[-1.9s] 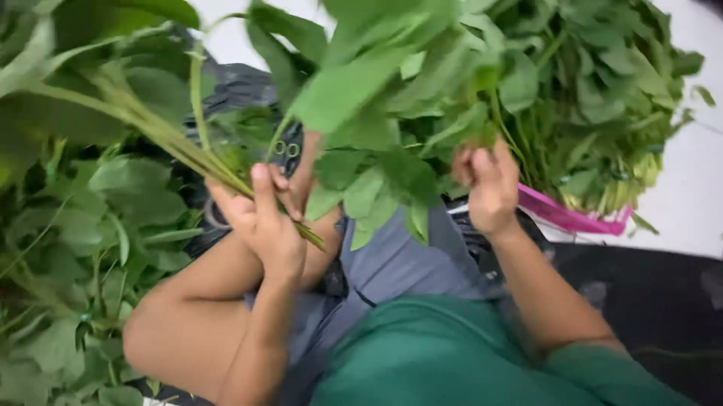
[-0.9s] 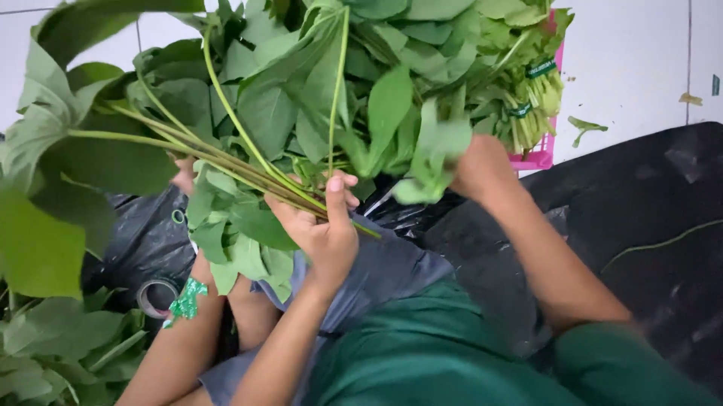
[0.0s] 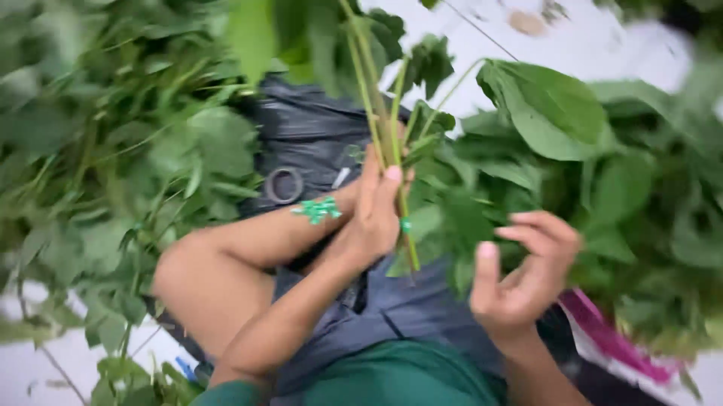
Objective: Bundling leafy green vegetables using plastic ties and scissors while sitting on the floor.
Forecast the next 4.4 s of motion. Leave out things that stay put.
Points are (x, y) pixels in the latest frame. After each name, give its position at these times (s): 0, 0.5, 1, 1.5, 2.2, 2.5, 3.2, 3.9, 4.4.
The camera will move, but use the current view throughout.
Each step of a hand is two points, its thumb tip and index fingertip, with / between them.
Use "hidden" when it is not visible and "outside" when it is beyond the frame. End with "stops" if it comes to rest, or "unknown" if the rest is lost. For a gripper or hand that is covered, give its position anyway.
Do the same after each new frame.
bunch of broad leaves with green and reddish stems: (367, 96) (240, 98) (263, 89) (259, 92) (257, 93) (272, 100) (295, 112) (278, 89) (269, 88)
green plastic tie: (406, 226) (301, 184) (308, 177) (308, 178) (325, 163) (333, 157) hidden hidden hidden
left hand: (392, 173)/(398, 141) (289, 160)/(284, 142) (293, 170)/(283, 135) (288, 178)/(278, 142) (313, 162)/(278, 140) (311, 167)/(291, 141) (293, 198)/(290, 185) (269, 130)/(302, 127) (310, 133)/(310, 115)
right hand: (482, 248)/(497, 231) (312, 187)/(306, 185) (315, 184)/(310, 177) (313, 185)/(306, 180) (312, 180)/(311, 172) (323, 191)/(321, 172) (327, 182)/(327, 177) (318, 177)/(312, 176) (329, 187)/(339, 172)

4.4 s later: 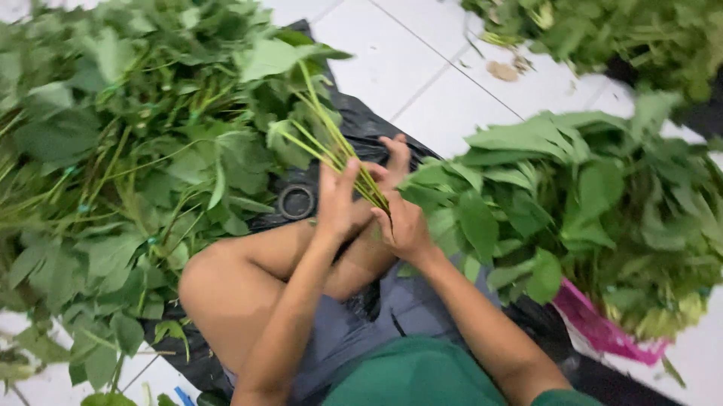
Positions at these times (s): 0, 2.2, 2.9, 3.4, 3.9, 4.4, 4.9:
bunch of broad leaves with green and reddish stems: (316, 122) (473, 193) (494, 198) (493, 191) (500, 197) (492, 198) (485, 200)
left hand: (356, 161)/(352, 144) (522, 216)/(557, 230) (604, 228)/(608, 168) (584, 229)/(603, 222) (620, 233)/(612, 230) (598, 249)/(605, 239) (590, 257)/(582, 246)
right hand: (375, 209)/(381, 194) (606, 257)/(607, 244) (592, 262)/(604, 246) (609, 267)/(622, 261) (615, 272)/(627, 277) (618, 288)/(641, 275) (618, 289)/(643, 277)

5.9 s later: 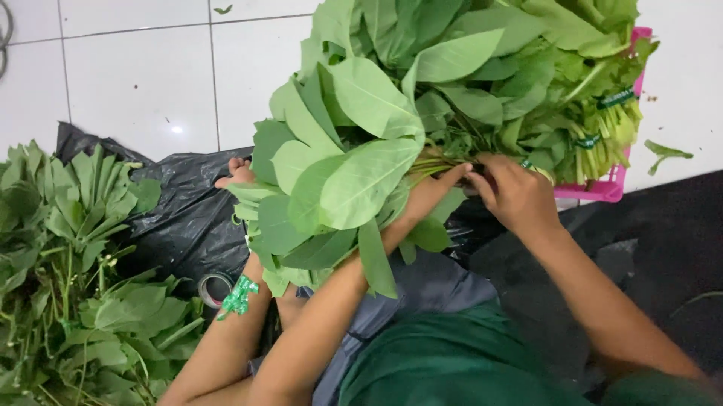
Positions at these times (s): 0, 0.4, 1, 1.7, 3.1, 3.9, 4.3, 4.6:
bunch of broad leaves with green and reddish stems: (378, 175) (387, 183) (394, 149) (360, 134) stops
small bunch of leaves with thin green stems: hidden hidden hidden (138, 320) (138, 320) (138, 320) (114, 320) (97, 299)
left hand: (472, 171)/(446, 150) (449, 216)/(422, 172) (235, 348)/(242, 301) (199, 297)/(196, 294) outside (83, 399)/outside outside outside
right hand: (472, 175)/(480, 157) (458, 191)/(467, 180) (330, 226)/(329, 207) (160, 321)/(179, 303) outside outside outside outside

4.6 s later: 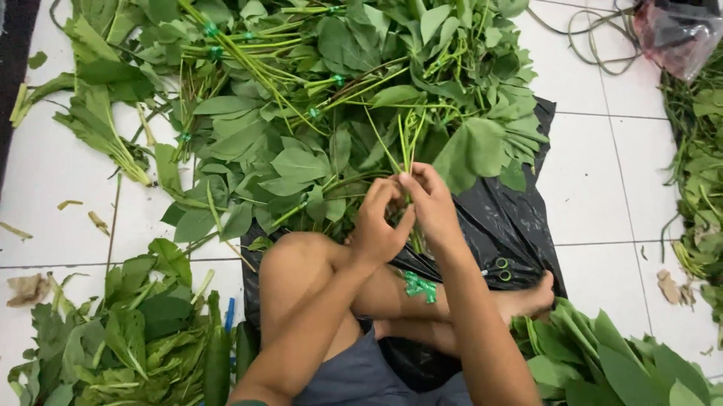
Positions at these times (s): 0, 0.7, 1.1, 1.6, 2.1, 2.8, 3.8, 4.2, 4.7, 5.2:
small bunch of leaves with thin green stems: (409, 147) (460, 200) (498, 189) (438, 171) (446, 186) (444, 173) (456, 169) (462, 164) (455, 171) (454, 167)
small scissors with green-black handles: (495, 271) (495, 271) (495, 271) hidden hidden (499, 226) (484, 242) (518, 273) (457, 288) (467, 294)
left hand: (411, 203)/(400, 210) (504, 303)/(513, 268) (516, 279)/(528, 273) (463, 230)/(456, 240) (477, 258)/(472, 250) (473, 242)/(469, 240) (473, 243)/(479, 245) (491, 244)/(497, 249) (485, 252)/(491, 255) (484, 250)/(488, 254)
right hand: (404, 177)/(400, 170) (539, 322)/(531, 291) (548, 290)/(564, 270) (519, 272)/(517, 260) (503, 274)/(507, 256) (513, 263)/(519, 245) (500, 261)/(505, 247) (523, 275)/(532, 267) (466, 302)/(467, 289) (485, 310)/(478, 308)

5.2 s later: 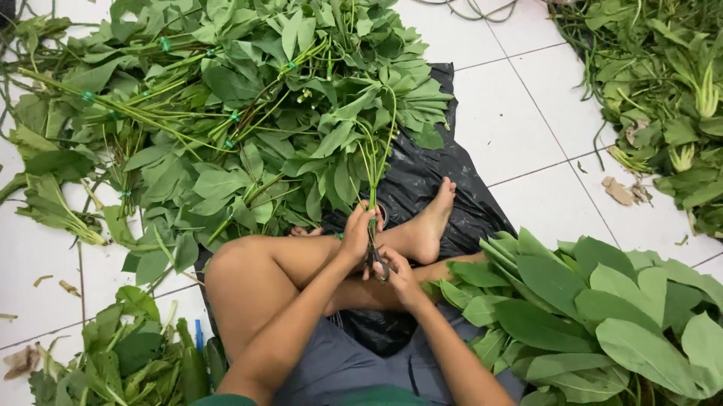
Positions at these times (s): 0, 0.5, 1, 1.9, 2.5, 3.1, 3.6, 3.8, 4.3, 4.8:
small scissors with green-black handles: (375, 255) (380, 257) (380, 255) (373, 252) (372, 251) (377, 248) (399, 233) (416, 228) (437, 229) (447, 221)
left hand: (372, 210)/(378, 213) (371, 206)/(382, 214) (371, 206)/(383, 217) (354, 199)/(372, 212) (359, 198)/(375, 214) (363, 205)/(375, 220) (370, 209)/(371, 214) (367, 207)/(372, 213) (377, 215)/(378, 215) (390, 214)/(388, 208)
right hand: (372, 262)/(370, 263) (378, 262)/(376, 264) (376, 260)/(375, 260) (372, 261)/(373, 261) (367, 258)/(374, 253) (372, 256)/(381, 249) (397, 247)/(399, 247) (412, 239)/(411, 237) (402, 255)/(414, 242) (395, 218)/(400, 217)

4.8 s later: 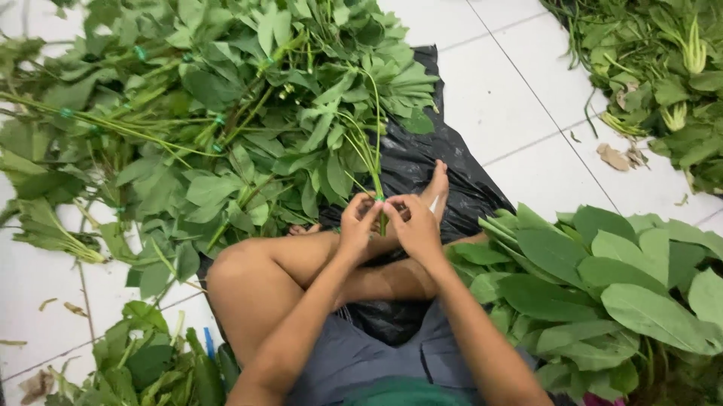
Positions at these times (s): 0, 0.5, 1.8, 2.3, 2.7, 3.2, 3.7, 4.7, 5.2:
small scissors with green-black handles: (433, 208) (433, 208) (433, 208) (430, 213) (426, 215) (424, 224) (396, 247) stops
right hand: (384, 208)/(389, 206) (387, 203)/(389, 200) (386, 205)/(392, 211) (416, 225)/(424, 225) (419, 225)/(425, 223) (419, 236)/(432, 225) (396, 255)/(394, 245) (393, 247)/(393, 246) (394, 248)/(393, 247)

